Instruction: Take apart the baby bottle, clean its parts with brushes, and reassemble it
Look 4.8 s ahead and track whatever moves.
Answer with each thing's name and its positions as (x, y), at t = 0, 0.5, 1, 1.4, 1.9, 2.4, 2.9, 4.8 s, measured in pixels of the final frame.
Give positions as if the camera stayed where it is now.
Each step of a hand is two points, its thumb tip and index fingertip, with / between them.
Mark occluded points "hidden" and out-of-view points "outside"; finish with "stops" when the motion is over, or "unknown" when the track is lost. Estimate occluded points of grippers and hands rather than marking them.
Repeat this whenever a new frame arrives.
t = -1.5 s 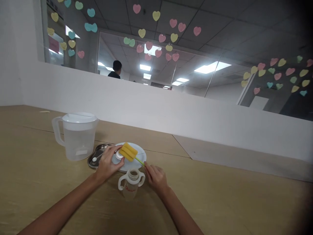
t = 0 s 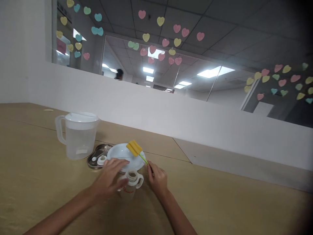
yellow sponge brush with green handle: (139, 153) (147, 151) (132, 161) (132, 162) (132, 164) (129, 159) (145, 150) (145, 160)
clear baby bottle with white handles: (130, 184) (121, 153) (113, 147) (115, 149) (119, 154) (112, 146) (115, 142) (127, 188)
left hand: (125, 176)/(128, 162) (127, 159)/(124, 144) (115, 151)/(120, 143) (117, 155)/(125, 148) (120, 159)/(130, 153) (113, 150)/(121, 143) (115, 149)/(125, 146) unknown
right hand: (149, 166)/(146, 162) (153, 168)/(150, 161) (144, 172)/(141, 165) (142, 173)/(139, 167) (138, 173)/(137, 168) (138, 170)/(138, 168) (153, 163)/(152, 163) (151, 168)/(152, 172)

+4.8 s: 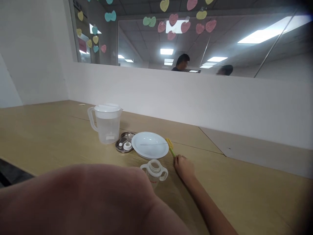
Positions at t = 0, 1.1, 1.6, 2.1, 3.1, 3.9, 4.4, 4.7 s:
yellow sponge brush with green handle: (172, 149) (174, 150) (175, 151) (177, 152) (178, 157) stops
clear bottle straw with disc and white weight: (121, 144) (121, 144) (121, 144) hidden hidden (127, 135) (147, 135) (145, 140)
thin wire straw brush: (152, 144) (152, 144) (152, 144) (152, 144) (152, 144) (163, 146) (172, 141) (156, 154)
right hand: (177, 158)/(177, 162) (178, 158)/(177, 162) (177, 159)/(177, 162) (177, 154)/(177, 155) (166, 146)/(165, 143) (172, 145)/(169, 143) (178, 148)/(180, 142) (161, 183)/(157, 189)

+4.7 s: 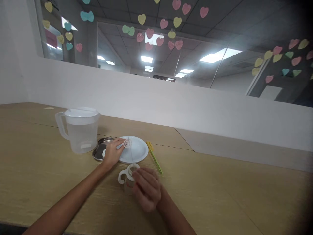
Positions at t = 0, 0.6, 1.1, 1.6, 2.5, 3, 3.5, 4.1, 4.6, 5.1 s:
clear bottle straw with disc and white weight: (124, 144) (123, 146) (123, 147) (123, 147) (124, 148) (126, 151) (125, 149) (127, 148) (127, 147) (127, 150)
thin wire straw brush: (132, 157) (127, 159) (126, 161) (127, 161) (125, 160) (126, 159) (125, 157) (125, 155) (126, 155) (128, 155)
left hand: (126, 143)/(128, 142) (123, 143)/(127, 142) (124, 144)/(127, 143) (123, 144)/(127, 143) (125, 147)/(130, 142) (125, 148)/(131, 145) (124, 146)/(130, 144) (125, 148)/(131, 145) stops
right hand: (137, 185)/(132, 191) (127, 186)/(123, 192) (126, 186)/(123, 194) (126, 185)/(122, 192) (123, 178)/(120, 184) (123, 175)/(120, 180) (124, 171)/(120, 172) (130, 166)/(121, 161) (131, 162)/(121, 158) (129, 161)/(128, 162)

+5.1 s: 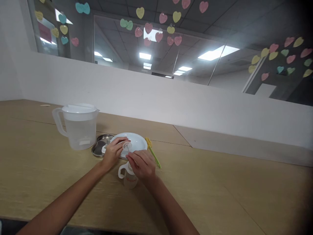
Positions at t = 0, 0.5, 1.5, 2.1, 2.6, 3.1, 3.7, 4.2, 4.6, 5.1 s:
clear bottle straw with disc and white weight: (126, 146) (129, 149) (125, 143) (124, 144) (124, 141) (128, 138) (133, 134) (138, 149) (135, 161) (133, 167)
thin wire straw brush: (128, 150) (128, 153) (130, 153) (130, 152) (139, 146) (147, 141) (138, 146) (142, 148) (135, 146) (134, 147)
right hand: (129, 156)/(128, 156) (128, 154)/(130, 157) (130, 162)/(131, 165) (131, 164)/(132, 165) (150, 153)/(149, 155) (161, 141)/(159, 144) (148, 145)/(148, 150) stops

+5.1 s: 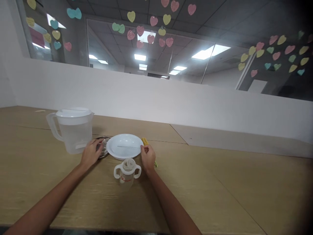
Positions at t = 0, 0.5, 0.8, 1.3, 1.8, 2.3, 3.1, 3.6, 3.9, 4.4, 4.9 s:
white bottle collar with nipple: (103, 149) (102, 141) (113, 138) (139, 143) (138, 143) (147, 140) (128, 157) (127, 158) stops
thin wire straw brush: (130, 147) (130, 147) (134, 148) (129, 148) (125, 147) (120, 147) stops
left hand: (104, 143)/(106, 140) (101, 140)/(100, 140) (111, 142)/(110, 138) (135, 141)/(135, 141) (133, 139)/(134, 140) (125, 156)/(128, 141) (126, 167)/(127, 149) (127, 167)/(124, 156) (127, 166)/(124, 151) (126, 167)/(127, 152) (125, 167)/(124, 149)
right hand: (143, 145)/(143, 149) (144, 144)/(144, 148) (150, 140)/(147, 143) (137, 144)/(136, 139) (134, 146)/(138, 140) (145, 142)/(145, 137) (126, 158)/(130, 153) (135, 155)/(131, 157) (133, 160)/(130, 162) (135, 157)/(133, 150) (127, 159)/(127, 148)

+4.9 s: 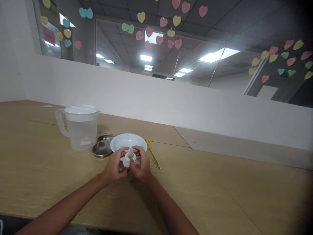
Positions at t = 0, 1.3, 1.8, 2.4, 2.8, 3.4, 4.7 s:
clear dome bottle cap: (106, 140) (106, 140) (106, 141) (101, 132) (133, 153) (132, 155) (139, 152)
left hand: (128, 168)/(128, 149) (128, 169)/(128, 148) (106, 141)/(108, 135) (104, 136)/(98, 130) (128, 159)/(132, 149) (126, 159)/(130, 148) (132, 169)/(132, 153)
right hand: (131, 160)/(132, 149) (127, 158)/(130, 148) (126, 158)/(130, 151) (128, 158)/(131, 148) (132, 161)/(138, 143) (130, 160)/(135, 145) (136, 158)/(144, 144)

